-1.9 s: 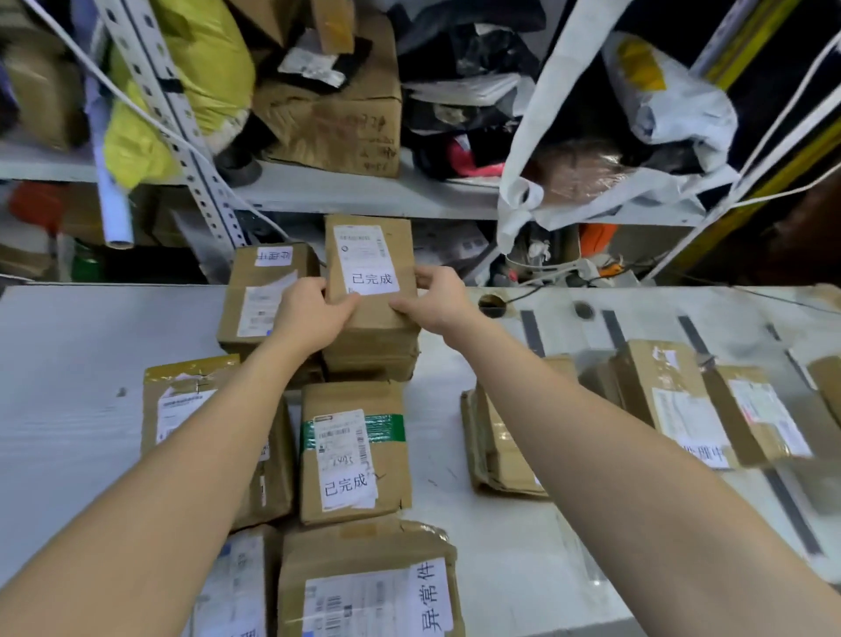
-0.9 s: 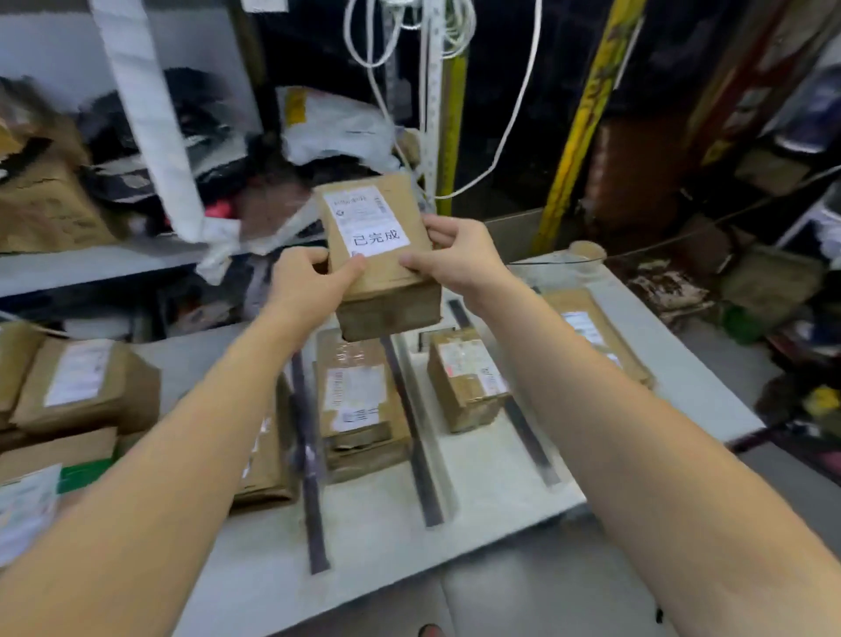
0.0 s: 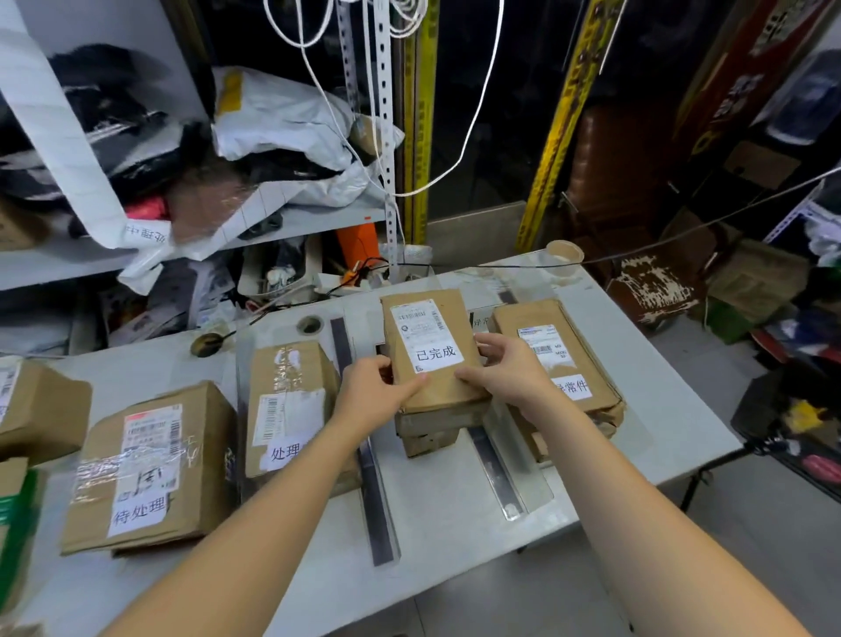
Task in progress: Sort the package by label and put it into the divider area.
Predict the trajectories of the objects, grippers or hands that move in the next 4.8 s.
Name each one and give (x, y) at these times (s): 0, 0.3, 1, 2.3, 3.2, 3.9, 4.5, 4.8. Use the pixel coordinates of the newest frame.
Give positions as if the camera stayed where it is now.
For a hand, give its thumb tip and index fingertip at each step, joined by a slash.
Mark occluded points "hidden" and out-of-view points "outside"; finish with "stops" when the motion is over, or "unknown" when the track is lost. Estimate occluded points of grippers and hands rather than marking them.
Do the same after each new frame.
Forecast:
yellow-taped box labeled 处理中: outside outside outside (14, 397) (280, 369) (285, 380) stops
left hand: (427, 376)/(413, 370) (327, 349)/(312, 329) outside outside (183, 381)/(169, 353) outside outside outside
right hand: (457, 372)/(477, 336) (387, 325)/(393, 300) outside outside/(21, 369) (230, 353)/(251, 313) outside outside outside

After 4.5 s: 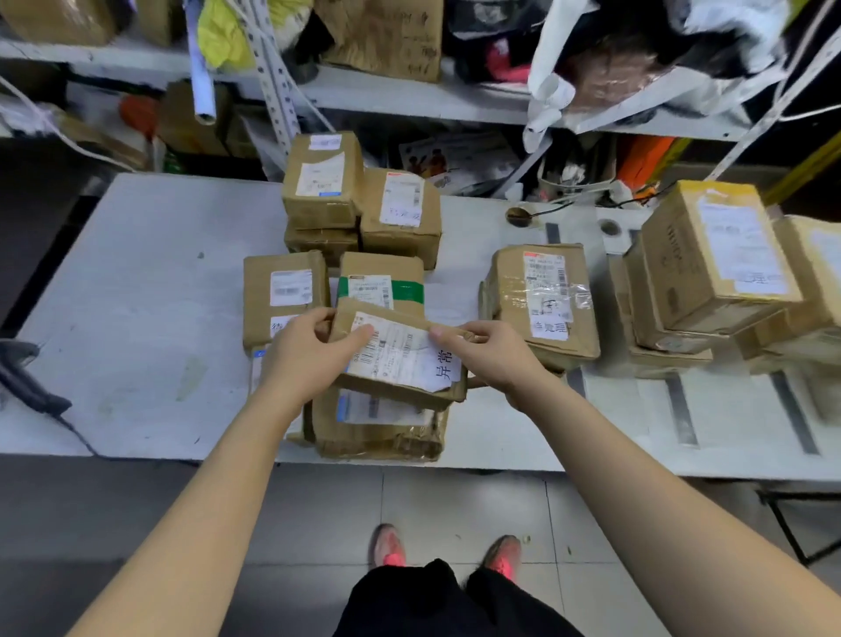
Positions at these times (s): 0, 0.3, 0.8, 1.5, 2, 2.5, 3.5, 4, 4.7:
flat box labeled 异常件: (397, 352) (529, 270) outside outside outside outside stops
large clear-taped box labeled 异常件: (381, 420) (381, 420) (381, 420) (381, 420) (381, 420) (381, 420) (398, 402) (382, 402) (436, 392)
left hand: (376, 321)/(354, 310) (517, 216)/(480, 220) outside outside outside outside (388, 379)/(351, 356) (375, 396)/(333, 383) (426, 382)/(380, 317)
right hand: (434, 330)/(447, 337) (566, 275)/(572, 269) outside outside outside outside (471, 347)/(456, 308) (424, 393)/(425, 355) (473, 401)/(494, 349)

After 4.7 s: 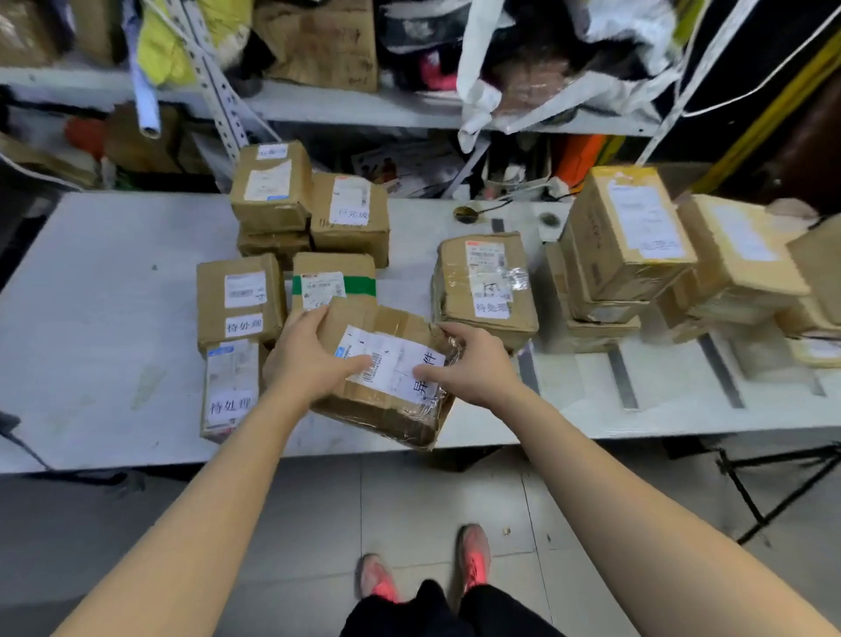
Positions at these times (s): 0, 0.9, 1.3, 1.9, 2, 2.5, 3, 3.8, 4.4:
large clear-taped box labeled 异常件: (384, 370) outside outside outside outside outside outside hidden hidden
left hand: (372, 359)/(326, 304) outside outside outside outside outside outside (537, 180)/(493, 138) (231, 291)/(187, 300)
right hand: (414, 372)/(435, 326) outside outside outside outside outside outside (648, 163)/(638, 127) (307, 263)/(311, 240)

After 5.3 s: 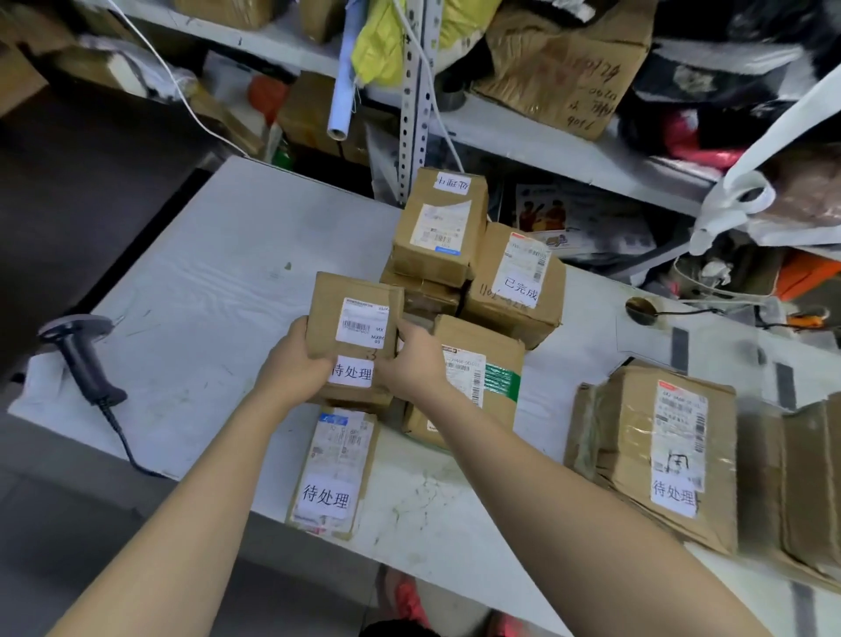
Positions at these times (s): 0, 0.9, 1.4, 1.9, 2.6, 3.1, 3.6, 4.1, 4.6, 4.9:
brown box with barcode sticker and 待处理 label: (353, 336) (718, 388) (716, 447) (708, 440) stops
处理中 box with blue-striped label: (442, 223) (442, 223) (442, 223) (442, 223) (442, 219) (460, 200) (752, 190) outside outside outside
left hand: (333, 356)/(325, 319) (728, 420)/(709, 362) (724, 483)/(682, 415) (507, 330)/(479, 289) (435, 237)/(423, 218) (451, 219)/(442, 193) (793, 230)/(763, 189) outside outside outside
right hand: (376, 356)/(375, 337) (767, 443)/(793, 374) (765, 505)/(767, 461) (623, 365)/(631, 306) (446, 236)/(478, 217) (463, 220)/(497, 200) (824, 249)/outside outside outside outside

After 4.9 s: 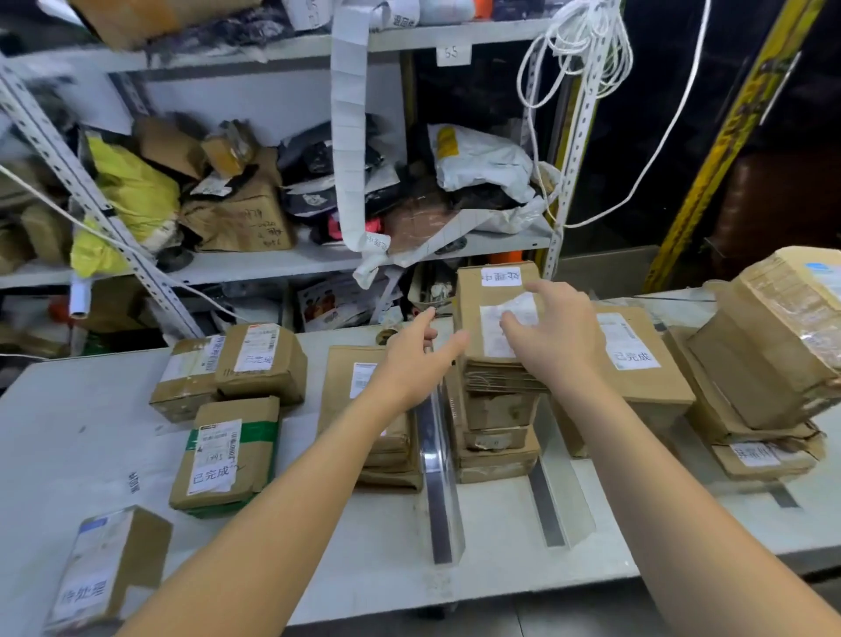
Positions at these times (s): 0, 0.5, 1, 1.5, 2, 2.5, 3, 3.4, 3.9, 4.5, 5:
已完成 box with red-marked label: (261, 361) (261, 361) (254, 351) (258, 346) (250, 276) (380, 146) (689, 213) (662, 298) (655, 312) (650, 324) (650, 324)
left hand: (469, 332)/(432, 306) (258, 340)/(247, 309) (230, 363)/(230, 356) (240, 359)/(231, 342) (229, 284)/(217, 265) (390, 136)/(355, 101) (695, 215)/(649, 197) (665, 303)/(637, 274) (667, 312)/(611, 278) (541, 243)/(502, 206) (102, 416)/(66, 379)
right hand: (505, 310)/(525, 285) (307, 320)/(319, 291) (257, 357)/(284, 341) (260, 360)/(279, 352) (257, 285)/(281, 274) (413, 145)/(436, 145) (728, 202)/(735, 182) (703, 295)/(712, 281) (688, 313)/(695, 299) (571, 223)/(568, 196) (180, 381)/(201, 335)

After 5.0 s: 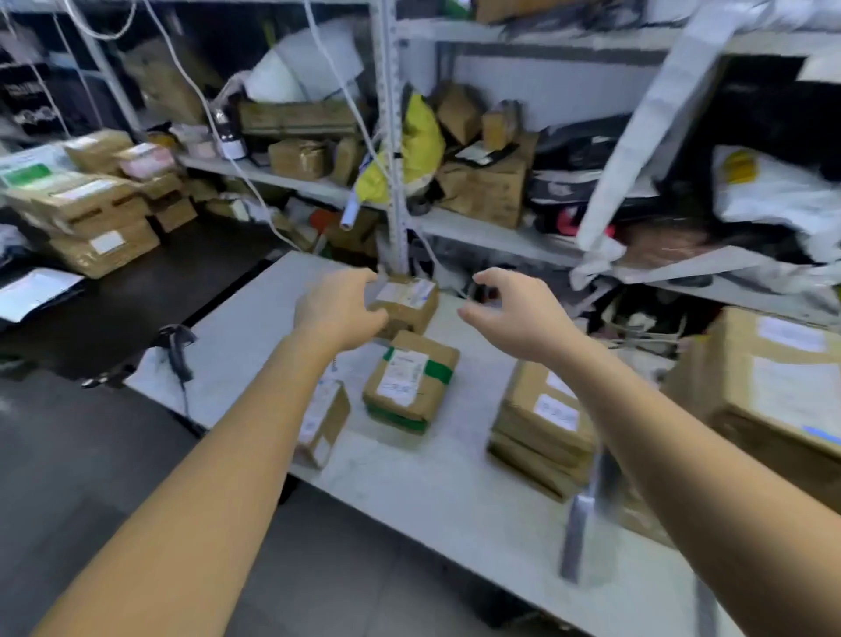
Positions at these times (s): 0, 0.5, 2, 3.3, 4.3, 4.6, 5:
narrow box labeled 待处理: (322, 420) (313, 419) (576, 329) (577, 363) stops
small clear-taped box labeled 待处理: (405, 302) (405, 302) (405, 302) (405, 302) (418, 279) (429, 261) (426, 303)
left hand: (389, 305)/(372, 269) (291, 408)/(287, 391) (586, 330)/(564, 310) (386, 276)/(378, 259) (398, 274)/(394, 264) (412, 249)/(396, 243) (413, 300)/(387, 286)
right hand: (458, 302)/(476, 273) (302, 405)/(330, 390) (584, 336)/(597, 307) (438, 271)/(453, 251) (405, 273)/(419, 268) (414, 242)/(435, 243) (422, 302)/(443, 296)

